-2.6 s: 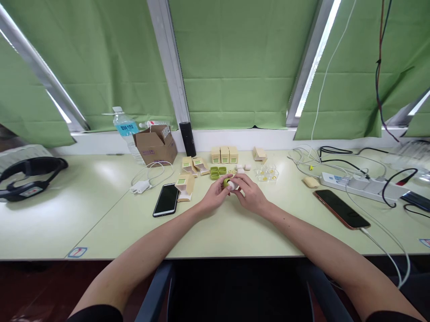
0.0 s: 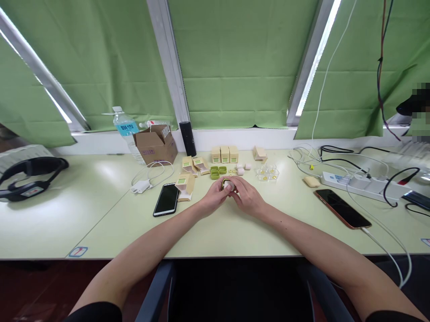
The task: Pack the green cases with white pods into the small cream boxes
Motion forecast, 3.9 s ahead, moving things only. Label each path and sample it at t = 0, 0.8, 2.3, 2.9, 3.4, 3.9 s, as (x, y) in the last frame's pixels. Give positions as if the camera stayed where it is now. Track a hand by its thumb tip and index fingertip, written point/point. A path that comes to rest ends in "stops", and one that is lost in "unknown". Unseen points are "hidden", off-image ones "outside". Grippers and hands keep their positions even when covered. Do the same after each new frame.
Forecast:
green plastic case: (225, 184) (228, 181) (221, 171) (231, 186) (233, 190) (231, 190)
white pod: (228, 186) (230, 183) (226, 176) hidden hidden hidden
left hand: (232, 186)/(235, 181) (228, 183)/(234, 177) (223, 178)/(219, 167) (229, 191)/(235, 181) (229, 195)/(238, 187) (228, 195)/(237, 187)
right hand: (232, 190)/(225, 178) (232, 187)/(229, 175) (235, 194)/(233, 184) (234, 201)/(231, 181) stops

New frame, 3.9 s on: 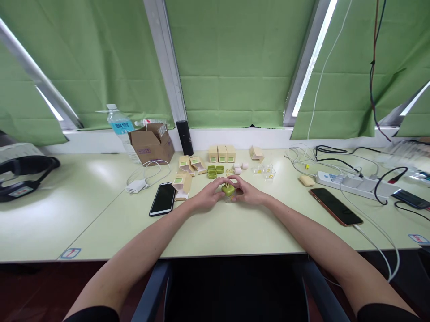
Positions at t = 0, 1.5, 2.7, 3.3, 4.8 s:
small cream box: (257, 154) (257, 154) (256, 152) (258, 142) (230, 176)
left hand: (225, 194)/(234, 186) (229, 193)/(227, 183) (226, 197)/(225, 188) (227, 198)/(226, 188) (222, 177)/(221, 170)
right hand: (230, 201)/(226, 179) (229, 188)/(233, 183) (259, 159)/(260, 156) (261, 148)/(259, 153) (236, 188)/(233, 174)

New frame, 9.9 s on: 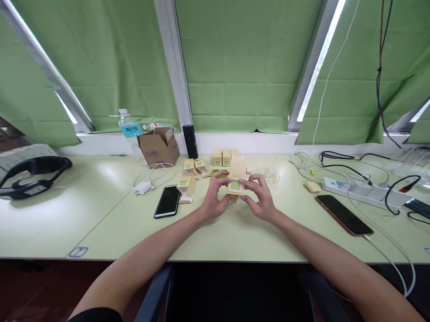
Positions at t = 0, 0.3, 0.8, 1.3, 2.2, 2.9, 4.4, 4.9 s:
green plastic case: (234, 199) (234, 199) (234, 199) (234, 199) (240, 191) (243, 189) (244, 186) (253, 174)
clear plastic cover: hidden hidden hidden hidden (240, 197) (242, 196) (244, 192) (249, 179)
small cream box: (236, 183) (236, 183) (235, 184) (228, 180) (224, 182) (228, 188) (227, 182) (236, 196)
left hand: (233, 194)/(231, 181) (233, 193)/(231, 181) (232, 192)/(231, 182) (235, 193)/(226, 181) (221, 185)/(216, 175) (231, 194)/(221, 174) (224, 180)/(220, 173) (233, 198)/(233, 187)
right hand: (242, 195)/(239, 181) (242, 194)/(239, 181) (242, 193)/(238, 181) (237, 201)/(230, 184) (242, 198)/(240, 180) (244, 196)/(243, 181) (245, 193)/(243, 180) (249, 180)/(251, 170)

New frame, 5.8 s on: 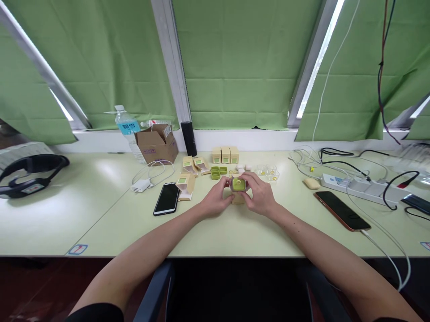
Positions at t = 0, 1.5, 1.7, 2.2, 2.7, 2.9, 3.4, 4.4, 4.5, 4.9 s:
small cream box: (239, 196) (238, 195) (238, 195) (238, 194) (238, 194) (238, 195) (238, 194) (238, 193) (238, 193) (226, 184)
left hand: (235, 195)/(233, 187) (236, 196)/(235, 181) (235, 196)/(234, 181) (235, 195)/(236, 188) (235, 196)/(233, 184) (235, 194)/(234, 183) (234, 192)/(234, 188) (234, 196)/(235, 192) (235, 197)/(235, 188) (222, 173)/(224, 172)
right hand: (241, 191)/(237, 180) (245, 179)/(239, 179) (243, 181)/(241, 180) (241, 185)/(243, 176) (242, 184)/(241, 185) (241, 186)/(241, 186) (240, 188)/(240, 189) (242, 185)/(241, 194) (243, 183)/(241, 191) (246, 178)/(244, 179)

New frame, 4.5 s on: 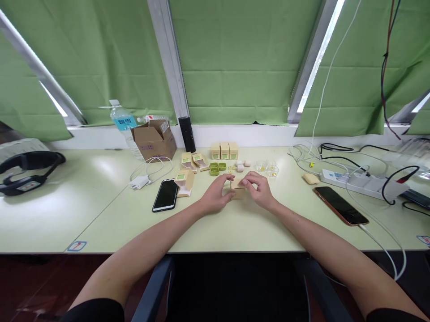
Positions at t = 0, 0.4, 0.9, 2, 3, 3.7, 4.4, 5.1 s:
small cream box: (237, 190) (225, 181) (226, 181) (250, 150) (242, 151) (241, 148) stops
left hand: (235, 193)/(234, 184) (221, 169)/(223, 168) (220, 169)/(224, 170) (229, 180)/(229, 177) (234, 185)/(237, 185) (231, 191)/(236, 191) (221, 179)/(219, 174) (220, 179)/(219, 177)
right hand: (242, 180)/(240, 187) (246, 175)/(243, 175) (237, 189)/(235, 176) (249, 150)/(255, 145) (238, 149)/(241, 146) (241, 186)/(239, 185) (227, 180)/(227, 177) (233, 183)/(229, 177)

